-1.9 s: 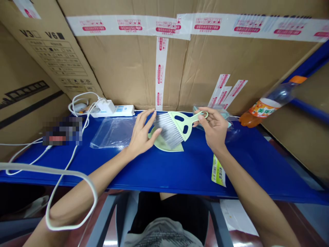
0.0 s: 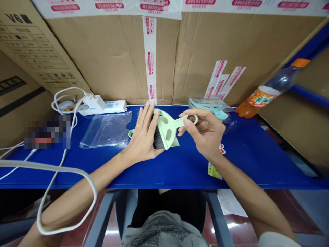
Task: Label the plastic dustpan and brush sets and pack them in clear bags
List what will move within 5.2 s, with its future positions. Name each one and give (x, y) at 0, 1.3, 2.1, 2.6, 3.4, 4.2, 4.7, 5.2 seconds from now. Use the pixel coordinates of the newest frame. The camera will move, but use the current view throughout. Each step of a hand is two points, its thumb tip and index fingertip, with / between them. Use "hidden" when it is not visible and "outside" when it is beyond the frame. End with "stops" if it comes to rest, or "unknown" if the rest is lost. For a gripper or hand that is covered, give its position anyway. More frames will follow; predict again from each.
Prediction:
green hand brush with grey bristles: (166, 130) (184, 119) (165, 136) (163, 137) (163, 121) (167, 127) (166, 127) (162, 135)
green plastic dustpan: (166, 139) (166, 139) (161, 142) (157, 141) (163, 127) (166, 122) (165, 127) (162, 137)
left hand: (171, 146)/(162, 110) (145, 120)/(144, 123) (145, 118)/(144, 125) (146, 117)/(146, 126) (146, 122)/(148, 119) (154, 127)/(152, 123) (153, 126)/(150, 123) (147, 121)/(146, 119)
right hand: (184, 120)/(186, 113) (208, 101)/(212, 93) (140, 134)/(141, 129) (143, 124)/(143, 124) (176, 118)/(178, 111) (175, 119)/(178, 115) (175, 118)/(177, 114) (187, 106)/(176, 117)

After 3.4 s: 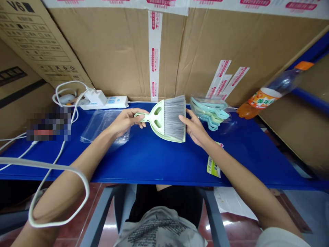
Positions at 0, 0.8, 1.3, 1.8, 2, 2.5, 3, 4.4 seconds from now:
green hand brush with grey bristles: (164, 119) (168, 124) (167, 124) (163, 132) (159, 140) (162, 130) (160, 126) (160, 126)
green plastic dustpan: (166, 123) (169, 119) (169, 124) (165, 134) (161, 144) (163, 133) (160, 131) (160, 131)
yellow-green printed label card: (214, 163) (214, 163) (214, 163) (214, 163) (214, 163) (214, 163) (214, 163) (159, 135)
left hand: (148, 118)/(149, 116) (155, 123)/(154, 120) (154, 123)/(152, 120) (149, 118)/(148, 116) (152, 119)/(149, 120) (158, 127)/(156, 125) (154, 127)/(154, 115) (154, 130)/(156, 127)
right hand: (178, 116)/(180, 109) (177, 117)/(179, 113) (177, 116)/(179, 112) (189, 104)/(178, 115) (179, 113)/(171, 128) (173, 119)/(176, 127) (212, 151)/(215, 139) (160, 135)/(157, 130)

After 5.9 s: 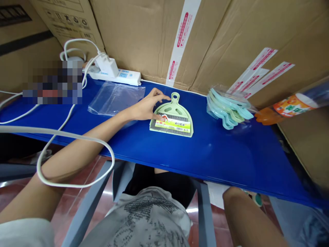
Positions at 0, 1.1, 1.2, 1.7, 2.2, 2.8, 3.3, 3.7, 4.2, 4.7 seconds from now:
green hand brush with grey bristles: (173, 114) (173, 114) (173, 114) (173, 114) (173, 114) (173, 114) (173, 114) (173, 114) (180, 114) (181, 99)
green plastic dustpan: (172, 119) (172, 119) (172, 119) (172, 119) (172, 119) (172, 119) (172, 119) (172, 119) (180, 120) (183, 103)
yellow-green printed label card: (173, 123) (177, 125) (177, 125) (177, 125) (177, 125) (177, 125) (177, 125) (177, 125) (182, 124) (186, 106)
left hand: (166, 123)/(171, 102) (160, 104)/(161, 107) (161, 105)/(161, 109) (163, 108)/(162, 109) (164, 109)/(165, 110) (160, 102)/(164, 101) (155, 103)/(163, 99) (163, 107)/(165, 108) (172, 104)/(169, 111) (167, 101)/(166, 99)

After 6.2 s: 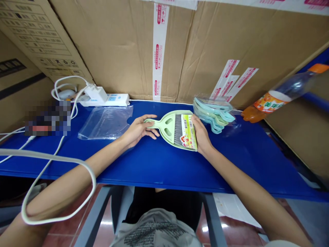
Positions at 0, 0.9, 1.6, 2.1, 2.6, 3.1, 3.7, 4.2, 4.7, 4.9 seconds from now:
green hand brush with grey bristles: (173, 129) (172, 127) (172, 125) (174, 125) (175, 123) (176, 124) (171, 137) (168, 142) (162, 148) (163, 138)
green plastic dustpan: (177, 129) (176, 127) (175, 126) (178, 125) (179, 124) (181, 124) (175, 136) (173, 140) (169, 145) (169, 137)
yellow-green printed label card: (187, 131) (184, 128) (181, 127) (184, 125) (185, 124) (188, 124) (182, 134) (180, 139) (174, 143) (175, 136)
clear plastic bag: (105, 122) (105, 122) (105, 122) (105, 122) (119, 136) (136, 153) (130, 164) (143, 171) (148, 168) (146, 150)
left hand: (157, 121)/(158, 116) (155, 122)/(158, 118) (155, 121)/(157, 118) (147, 109)/(149, 111) unknown
right hand: (189, 115)/(189, 113) (184, 119)/(189, 106) (185, 119)/(188, 107) (190, 117)/(187, 118) (191, 116)/(188, 116) (194, 114)/(191, 116) (185, 120)/(183, 124) (180, 123)/(178, 128) (176, 127)/(175, 129) (179, 123)/(177, 125)

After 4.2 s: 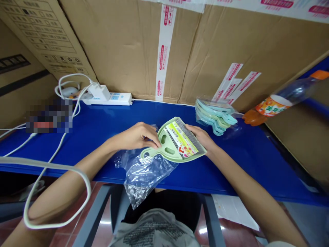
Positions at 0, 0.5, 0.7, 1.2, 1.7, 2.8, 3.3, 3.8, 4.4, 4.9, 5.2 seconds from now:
green hand brush with grey bristles: (170, 143) (164, 149) (166, 139) (174, 125) (173, 124) (173, 126) (172, 123) (173, 122) (171, 120) (170, 120) (172, 124)
green plastic dustpan: (175, 141) (172, 146) (171, 138) (178, 127) (177, 126) (177, 127) (177, 124) (178, 123) (176, 121) (174, 122) (176, 126)
yellow-green printed label card: (182, 140) (176, 144) (177, 137) (184, 127) (182, 126) (182, 127) (181, 124) (182, 123) (180, 121) (178, 123) (180, 128)
clear plastic bag: (147, 172) (152, 168) (149, 150) (154, 126) (158, 125) (165, 126) (166, 124) (168, 124) (176, 122) (178, 124) (180, 128)
left hand: (161, 149)/(163, 150) (168, 147)/(174, 144) (142, 102)/(144, 100) (143, 105)/(148, 111) (150, 116)/(155, 109) (150, 115)/(156, 117) (149, 114)/(154, 115) (149, 114)/(154, 115) (147, 110)/(153, 111) (145, 109)/(151, 109) (148, 111)/(154, 111)
right hand: (182, 125)/(180, 129) (178, 128)/(177, 130) (182, 125)/(180, 127) (192, 118)/(190, 121) (192, 119)/(191, 120) (182, 128)/(183, 116) (196, 119)/(197, 114) (187, 126)/(184, 122) (200, 118)/(197, 122) (201, 116)/(203, 116) (192, 122)/(194, 125)

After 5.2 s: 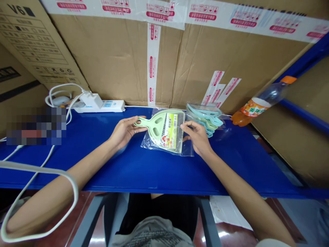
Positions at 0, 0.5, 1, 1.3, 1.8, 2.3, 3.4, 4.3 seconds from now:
green hand brush with grey bristles: (162, 128) (165, 128) (199, 113) (217, 106) (208, 111) (208, 111) (174, 108) (167, 105)
green plastic dustpan: (166, 130) (170, 129) (201, 113) (217, 104) (207, 112) (207, 112) (174, 109) (167, 106)
yellow-green printed label card: (170, 131) (176, 131) (203, 110) (217, 99) (208, 107) (208, 107) (174, 104) (167, 101)
clear plastic bag: (169, 132) (172, 131) (202, 111) (217, 102) (207, 109) (207, 109) (174, 106) (167, 103)
stack of bagged dustpan sets: (206, 119) (206, 119) (206, 119) (206, 119) (206, 119) (206, 119) (173, 120) (166, 115)
left hand: (139, 117)/(145, 117) (137, 114)/(147, 118) (136, 113)/(148, 119) (143, 117)/(149, 124) (145, 119)/(150, 128) (149, 121)/(152, 130) (160, 104)/(163, 102) (149, 103)/(152, 102)
right hand: (180, 125)/(183, 128) (186, 121)/(188, 125) unknown

